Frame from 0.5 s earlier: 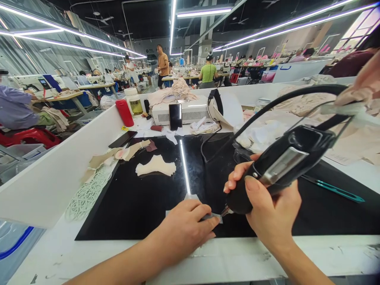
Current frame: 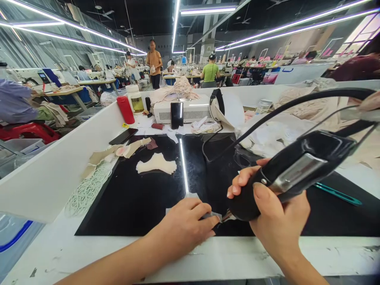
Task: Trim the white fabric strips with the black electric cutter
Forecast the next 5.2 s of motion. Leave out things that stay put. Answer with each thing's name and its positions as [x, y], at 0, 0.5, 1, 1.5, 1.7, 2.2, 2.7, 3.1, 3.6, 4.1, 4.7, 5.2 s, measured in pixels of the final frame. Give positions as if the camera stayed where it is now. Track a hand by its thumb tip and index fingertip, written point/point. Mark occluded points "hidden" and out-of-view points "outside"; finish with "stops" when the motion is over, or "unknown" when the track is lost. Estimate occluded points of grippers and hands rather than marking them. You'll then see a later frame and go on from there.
black electric cutter: [291, 174] [261, 159] [213, 158] [203, 159] [200, 159] [197, 165] [205, 161] [224, 152] [220, 154] [219, 156] [212, 172] [224, 162]
thin white fabric piece: [195, 206] [197, 207] [191, 211] [185, 211] [185, 212] [184, 214] [192, 211] [196, 209] [199, 210] [198, 210] [191, 212] [197, 208]
left hand: [215, 231]/[217, 220] [179, 216]/[182, 200] [174, 217]/[174, 213] [164, 206]/[172, 205] [165, 207]/[172, 206] [164, 207]/[173, 208] [165, 214]/[176, 221] [182, 214]/[187, 206] [188, 233]/[195, 202] [190, 244]/[197, 201] [190, 243]/[198, 198] [186, 230]/[188, 215]
right hand: [249, 179]/[258, 167] [221, 175]/[233, 157] [181, 172]/[197, 156] [173, 172]/[190, 156] [171, 174]/[187, 157] [171, 177]/[186, 161] [179, 174]/[195, 158] [197, 160]/[214, 149] [193, 164]/[208, 153] [193, 164]/[207, 155] [189, 180]/[203, 163] [200, 166]/[216, 154]

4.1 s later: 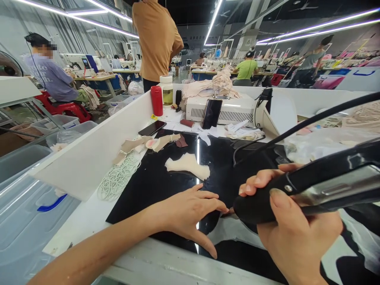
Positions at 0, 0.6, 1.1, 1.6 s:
black electric cutter: [318, 184] [320, 210] [349, 201] [352, 191]
thin white fabric piece: [234, 230] [223, 227] [232, 226] [214, 215]
left hand: [220, 266]/[230, 217] [220, 264]/[233, 214] [216, 247]/[219, 230] [195, 188]/[198, 195]
right hand: [266, 183]/[280, 173] [275, 211]/[281, 186] [300, 196]/[307, 177] [290, 186]/[304, 173]

